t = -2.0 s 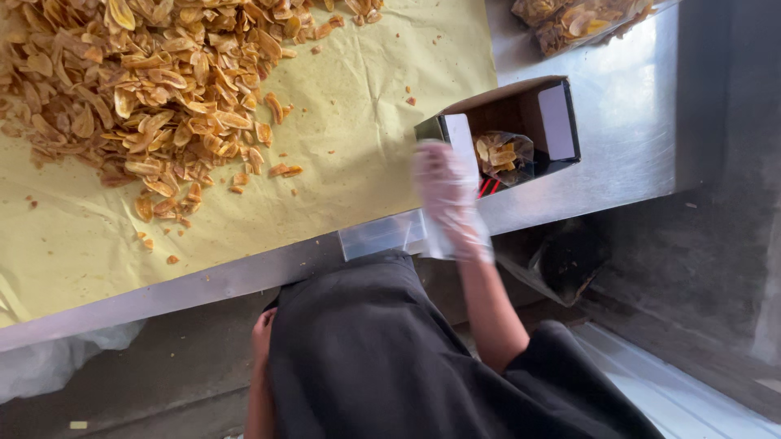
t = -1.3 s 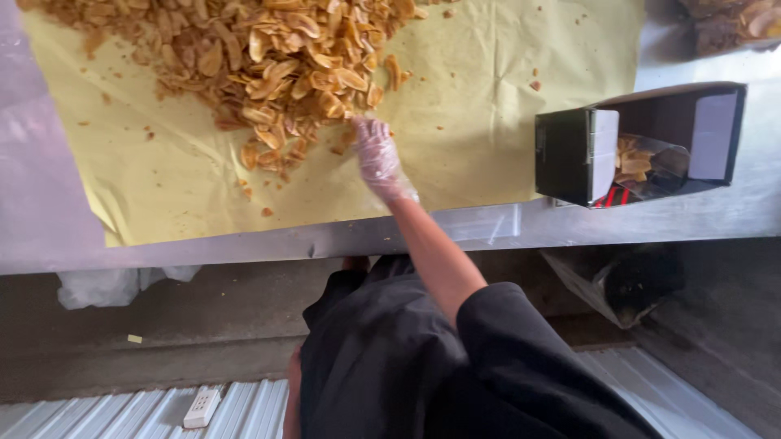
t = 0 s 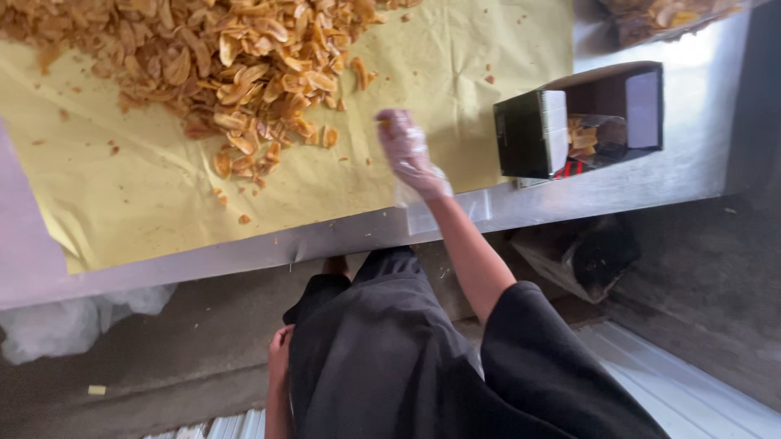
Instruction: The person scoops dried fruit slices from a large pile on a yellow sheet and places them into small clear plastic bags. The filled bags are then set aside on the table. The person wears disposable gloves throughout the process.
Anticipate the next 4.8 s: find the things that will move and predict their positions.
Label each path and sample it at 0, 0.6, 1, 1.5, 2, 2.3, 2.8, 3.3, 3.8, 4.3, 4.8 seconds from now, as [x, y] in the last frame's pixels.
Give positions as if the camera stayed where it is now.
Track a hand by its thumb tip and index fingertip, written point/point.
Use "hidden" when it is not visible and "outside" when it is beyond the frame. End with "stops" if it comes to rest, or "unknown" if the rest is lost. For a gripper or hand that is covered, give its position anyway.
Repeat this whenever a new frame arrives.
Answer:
oval dried fruit slice: [328, 137] [328, 137] [328, 137] [328, 137] [357, 179] [353, 182] [357, 174] [616, 145] hidden hidden hidden
yellow dried fruit slice: hidden hidden hidden hidden hidden hidden hidden hidden hidden [298, 122] [377, 130]
left hand: [292, 322]/[296, 319] [317, 281]/[318, 279] [316, 282]/[316, 280] [301, 313]/[302, 306] [283, 299]/[287, 295] [278, 304]/[281, 299] [278, 302]/[285, 300] [304, 270]/[307, 267] [327, 290]/[328, 287] [303, 327]/[309, 325] [277, 295]/[282, 293]
right hand: [385, 126]/[383, 118] [631, 125]/[639, 115] [465, 182]/[463, 177] [322, 155]/[331, 117] [367, 189]/[359, 175] [369, 199]/[363, 173] [369, 188]/[359, 173] [608, 140]/[613, 133] [517, 134]/[512, 123] [301, 147]/[299, 131] [383, 138]/[383, 136]

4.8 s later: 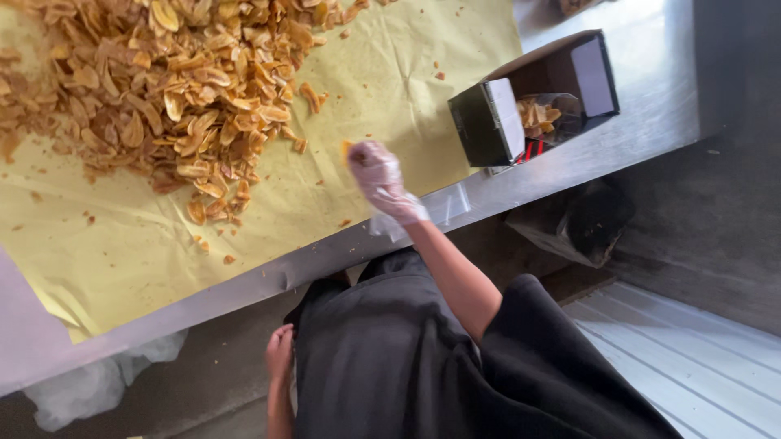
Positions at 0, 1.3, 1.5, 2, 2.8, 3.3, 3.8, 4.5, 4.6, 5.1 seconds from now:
clear plastic bag of fruit slices: [544, 117] [544, 117] [544, 117] [556, 99] outside outside outside outside outside outside
small dried fruit piece: hidden [431, 181] [404, 187] [380, 131] stops
left hand: [288, 323]/[293, 320] [370, 251]/[367, 248] [386, 224]/[383, 220] [380, 291]/[375, 291] [396, 278]/[384, 273] [380, 274]/[377, 278] [386, 232]/[380, 240] [383, 243]/[377, 236] [410, 226]/[394, 220] [443, 211]/[439, 171]
right hand: [355, 157]/[354, 156] [474, 190]/[463, 182] [448, 196]/[430, 187] [549, 135]/[557, 121] outside outside outside outside outside [597, 141]/[598, 128]

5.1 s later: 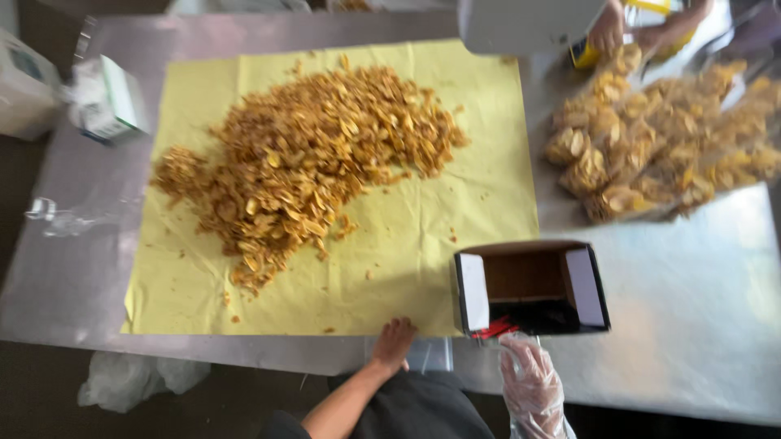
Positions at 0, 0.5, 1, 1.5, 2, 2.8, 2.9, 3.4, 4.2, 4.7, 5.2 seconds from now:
clear plastic bag: hidden [436, 353] [443, 351] [447, 350] [447, 358] [447, 372] [445, 373] [447, 375] [428, 360] [423, 340] [454, 316]
left hand: [404, 366]/[415, 327] [424, 354]/[424, 354] [405, 332]/[420, 324] [419, 342]/[424, 335] [417, 356]/[427, 351] [420, 370]/[427, 369] [421, 374]/[427, 371] [424, 362]/[425, 357] [417, 350]/[414, 342] [410, 348]/[420, 315] [454, 378]/[457, 374]
right hand: [505, 352]/[504, 339] [457, 326]/[459, 320] [453, 344]/[451, 339] [446, 356]/[447, 346] [439, 360]/[446, 348] [438, 371]/[445, 364] [439, 373]/[445, 366] [433, 378]/[441, 370] [442, 360]/[436, 357] [415, 366]/[414, 341] [443, 343]/[445, 308]

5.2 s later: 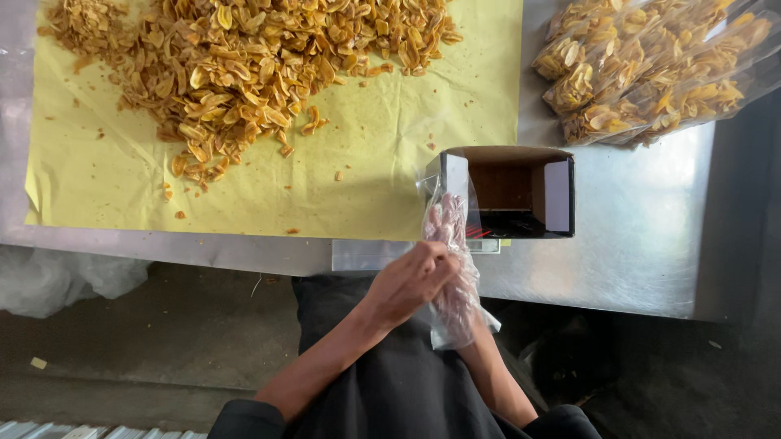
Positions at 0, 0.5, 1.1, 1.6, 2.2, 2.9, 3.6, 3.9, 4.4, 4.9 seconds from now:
clear plastic bag: [445, 213] [435, 227] [459, 213] [338, 227] [210, 211] [200, 166] [217, 134] [238, 107] [250, 104] [256, 93]
handful of dried fruit slices: hidden hidden hidden hidden hidden hidden [325, 89] [313, 79] [247, 47] [295, 86]
left hand: [444, 271]/[448, 266] [451, 286]/[457, 283] [451, 291]/[455, 290] [312, 246]/[311, 244] [206, 233]/[209, 220] [202, 182]/[206, 166] [210, 151]/[217, 140] [226, 125]/[225, 101] [255, 116]/[251, 88] [261, 114]/[255, 83]
right hand: [434, 239]/[434, 208] [441, 228]/[438, 199] [474, 187]/[450, 174] [319, 257]/[314, 249] [243, 7]/outside [334, 87]/[353, 77] [329, 67]/[346, 70] [323, 57]/[321, 60] [246, 43]/[274, 27] [300, 64]/[328, 65]

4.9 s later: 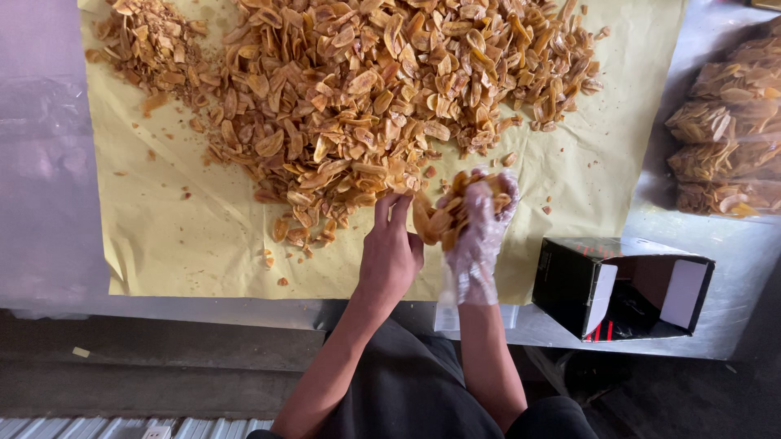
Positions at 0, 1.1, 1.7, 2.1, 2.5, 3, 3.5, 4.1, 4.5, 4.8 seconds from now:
clear plastic bag: [405, 207] [391, 205] [387, 197] [394, 199] [392, 202] [390, 207] [388, 210] [381, 209] stops
handful of dried fruit slices: hidden hidden [442, 115] [424, 126] [433, 191] [435, 227] hidden hidden hidden hidden
handful of dried fruit slices: hidden hidden hidden hidden hidden hidden hidden [412, 160] [450, 182] [412, 206]
left hand: [412, 236]/[405, 195] [392, 234]/[387, 192] [383, 229]/[382, 189] [391, 223]/[390, 184] [387, 225]/[389, 185] [375, 228]/[376, 190] [372, 231]/[371, 191] [370, 236]/[368, 198] [377, 229]/[375, 189] [376, 229]/[369, 191]
right hand: [479, 194]/[497, 177] [489, 178]/[494, 155] [438, 103]/[457, 103] [453, 128]/[450, 119] [421, 207]/[427, 187] [411, 234]/[409, 206] [464, 190]/[462, 186] [412, 149]/[431, 137] [453, 178]/[478, 155] [404, 214]/[428, 195]

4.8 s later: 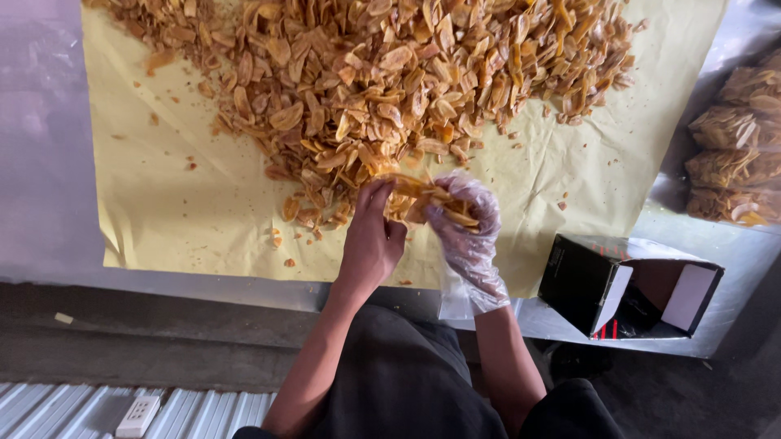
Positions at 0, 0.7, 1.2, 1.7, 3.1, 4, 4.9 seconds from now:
clear plastic bag: [398, 202] [400, 204] [415, 229] [469, 307] [647, 279] [620, 269] [620, 269]
handful of dried fruit slices: [436, 201] [474, 170] hidden hidden hidden hidden hidden
left hand: [393, 221]/[389, 181] [391, 224]/[387, 183] [404, 288]/[409, 245] [463, 348]/[482, 316] [679, 326]/[703, 318] [327, 325]/[328, 314] [237, 367]/[240, 355]
right hand: [426, 209]/[455, 192] [461, 168]/[477, 149] [458, 259]/[454, 240] [523, 347]/[529, 317] [707, 388]/[718, 378] [456, 299]/[494, 273] [410, 135]/[427, 106]

